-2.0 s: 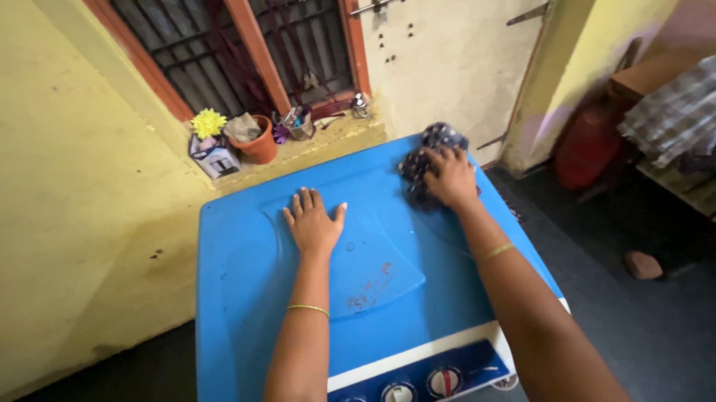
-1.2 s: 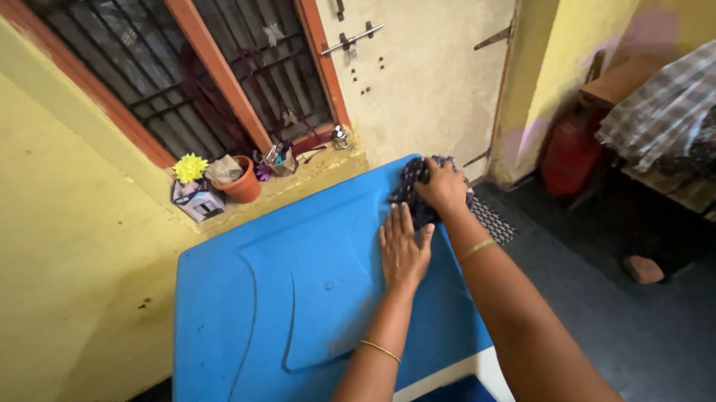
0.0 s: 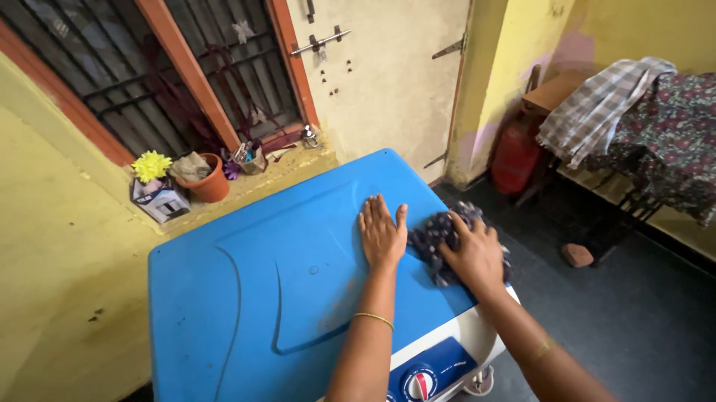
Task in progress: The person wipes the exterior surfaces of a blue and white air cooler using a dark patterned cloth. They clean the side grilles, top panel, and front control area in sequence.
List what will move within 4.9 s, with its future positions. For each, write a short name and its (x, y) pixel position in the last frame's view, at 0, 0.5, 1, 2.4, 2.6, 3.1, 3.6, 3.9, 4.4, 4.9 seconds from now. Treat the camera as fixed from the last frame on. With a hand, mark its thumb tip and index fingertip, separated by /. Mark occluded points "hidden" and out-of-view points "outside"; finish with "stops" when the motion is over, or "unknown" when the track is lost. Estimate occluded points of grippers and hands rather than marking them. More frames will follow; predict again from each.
dark patterned cloth: (456, 242) (408, 180) (411, 234) (352, 219) (360, 245) (419, 214) (417, 277) (472, 234) (409, 306) (351, 230)
left hand: (404, 207)/(376, 195) (394, 200)/(366, 188) (361, 201)/(356, 191) (322, 234)/(302, 223) (322, 234)/(302, 224) (329, 234)/(306, 224) (339, 240)/(316, 231) (355, 261)/(335, 246) (339, 260)/(332, 246) (323, 259)/(308, 243)
right hand: (441, 246)/(452, 212) (391, 187)/(389, 160) (403, 263)/(388, 237) (337, 241)/(338, 209) (354, 271)/(351, 236) (395, 230)/(410, 200) (405, 304)/(410, 268) (454, 246)/(473, 220) (388, 343)/(399, 304) (325, 244)/(334, 216)

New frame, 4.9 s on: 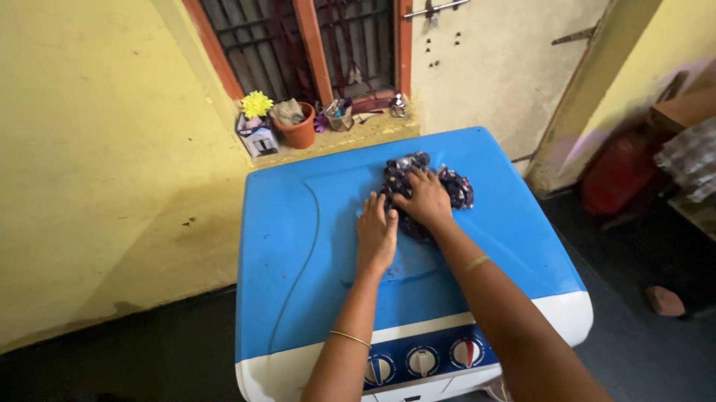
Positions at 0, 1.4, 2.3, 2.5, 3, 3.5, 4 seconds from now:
dark patterned cloth: (423, 192) (324, 186) (352, 162) (298, 181) (299, 223) (309, 219) (310, 191)
left hand: (395, 210)/(381, 194) (316, 204)/(300, 198) (300, 218)/(270, 210) (297, 211)/(264, 208) (280, 211)/(264, 202) (330, 209)/(304, 188) (327, 179)/(308, 167)
right hand: (395, 199)/(410, 175) (309, 208)/(304, 187) (330, 174)/(347, 151) (283, 197)/(292, 171) (290, 234)/(286, 209) (353, 209)/(359, 185) (358, 204)/(362, 183)

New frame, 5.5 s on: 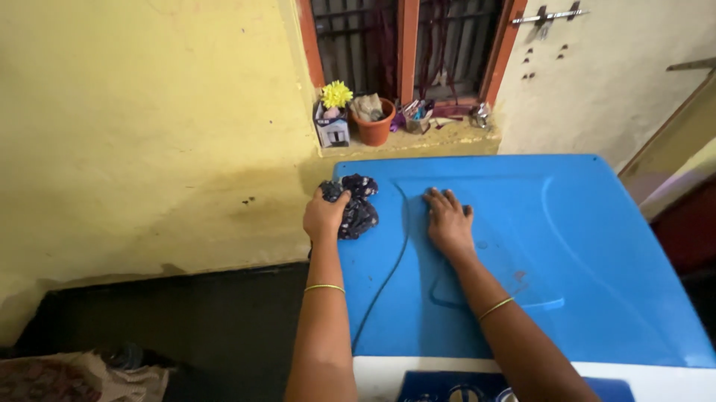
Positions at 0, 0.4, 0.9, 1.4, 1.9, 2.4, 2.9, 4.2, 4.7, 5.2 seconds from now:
dark patterned cloth: (350, 207) (341, 243) (333, 289) (336, 262) (344, 318) (389, 235) (379, 308) (390, 250) (413, 273) (414, 200)
left hand: (350, 193)/(322, 188) (342, 233)/(311, 222) (265, 276)/(282, 256) (267, 296)/(281, 279) (264, 288)/(287, 274) (285, 286)/(303, 272) (305, 287)/(307, 270) (334, 268)/(317, 259) (352, 250)/(353, 237) (352, 250)/(347, 233)
right hand: (433, 213)/(427, 195) (431, 206)/(423, 189) (303, 311)/(288, 286) (300, 281)/(310, 241) (327, 348)/(325, 308) (370, 238)/(380, 208) (357, 335)/(361, 294) (373, 270)/(383, 238) (390, 279)/(399, 251) (393, 199)/(398, 176)

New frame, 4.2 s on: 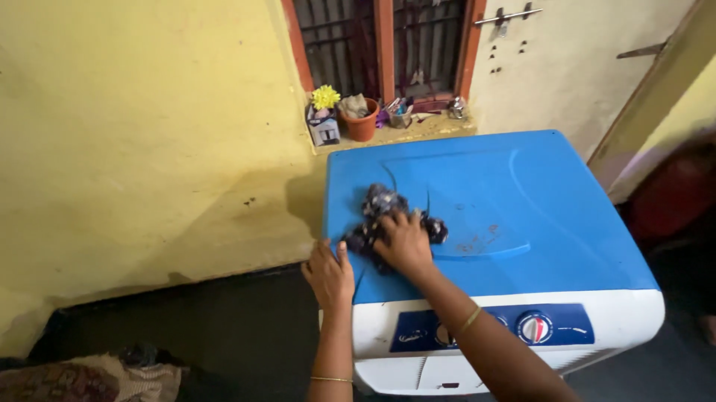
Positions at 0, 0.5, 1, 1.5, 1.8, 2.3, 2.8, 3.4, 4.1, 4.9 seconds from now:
dark patterned cloth: (389, 226) (410, 244) (405, 187) (407, 246) (455, 260) (469, 262) (428, 284) (537, 276) (481, 192) (519, 225)
left hand: (343, 244)/(327, 240) (357, 229)/(356, 221) (357, 226)/(351, 217) (353, 227)/(350, 215) (356, 228)/(352, 220) (361, 228)/(352, 218) (351, 228)/(350, 222) (460, 235)/(440, 214) (478, 228)/(446, 209) (476, 226)/(445, 206)
right hand: (376, 244)/(383, 217) (391, 251)/(396, 228) (387, 187)/(390, 168) (381, 268)/(381, 241) (438, 283)/(433, 255) (450, 287)/(450, 261) (420, 314)/(412, 290) (518, 289)/(524, 265) (465, 194)/(468, 174) (497, 235)/(501, 214)

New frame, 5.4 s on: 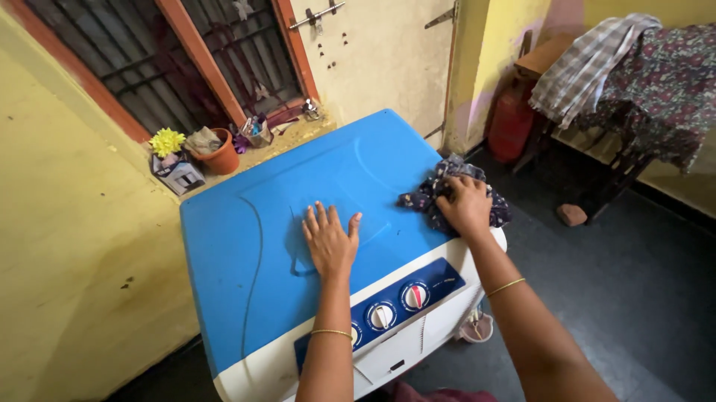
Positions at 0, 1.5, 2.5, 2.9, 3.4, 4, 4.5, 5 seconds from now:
dark patterned cloth: (456, 197) (417, 221) (355, 185) (402, 200) (405, 185) (450, 191) (399, 140) (416, 163)
left hand: (357, 213)/(329, 206) (344, 203)/(320, 205) (337, 189)/(308, 188) (345, 195)/(312, 195) (349, 197)/(330, 184) (387, 165)/(358, 162) (388, 159)/(354, 156) (386, 154)/(366, 143)
right hand: (440, 201)/(447, 180) (409, 238)/(398, 215) (348, 207)/(338, 198) (393, 222)/(387, 204) (390, 205)/(389, 185) (428, 189)/(442, 152) (387, 138)/(396, 115) (406, 184)/(394, 162)

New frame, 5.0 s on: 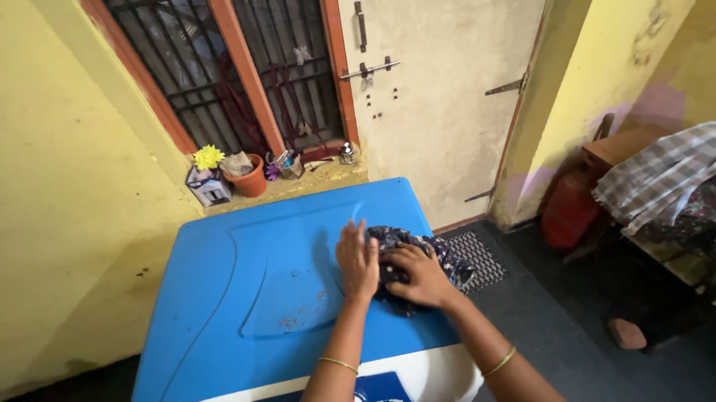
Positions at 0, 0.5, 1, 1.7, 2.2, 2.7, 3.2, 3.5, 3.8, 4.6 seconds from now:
dark patterned cloth: (412, 264) (408, 255) (408, 197) (411, 187) (315, 208) (333, 210) (401, 197) (409, 217) (412, 251) (357, 303)
left hand: (381, 243)/(364, 223) (415, 275)/(407, 238) (422, 207)/(408, 179) (393, 191)/(386, 178) (303, 217)/(293, 207) (345, 226)/(325, 207) (412, 220)/(398, 192) (422, 241)/(406, 210) (428, 282)/(410, 245) (362, 320)/(335, 268)
right hand: (392, 286)/(388, 254) (414, 267)/(433, 245) (421, 199)/(429, 189) (392, 188)/(398, 178) (298, 215)/(306, 202) (336, 220)/(336, 203) (409, 203)/(411, 193) (417, 225)/(419, 212) (423, 266)/(424, 247) (367, 297)/(386, 267)

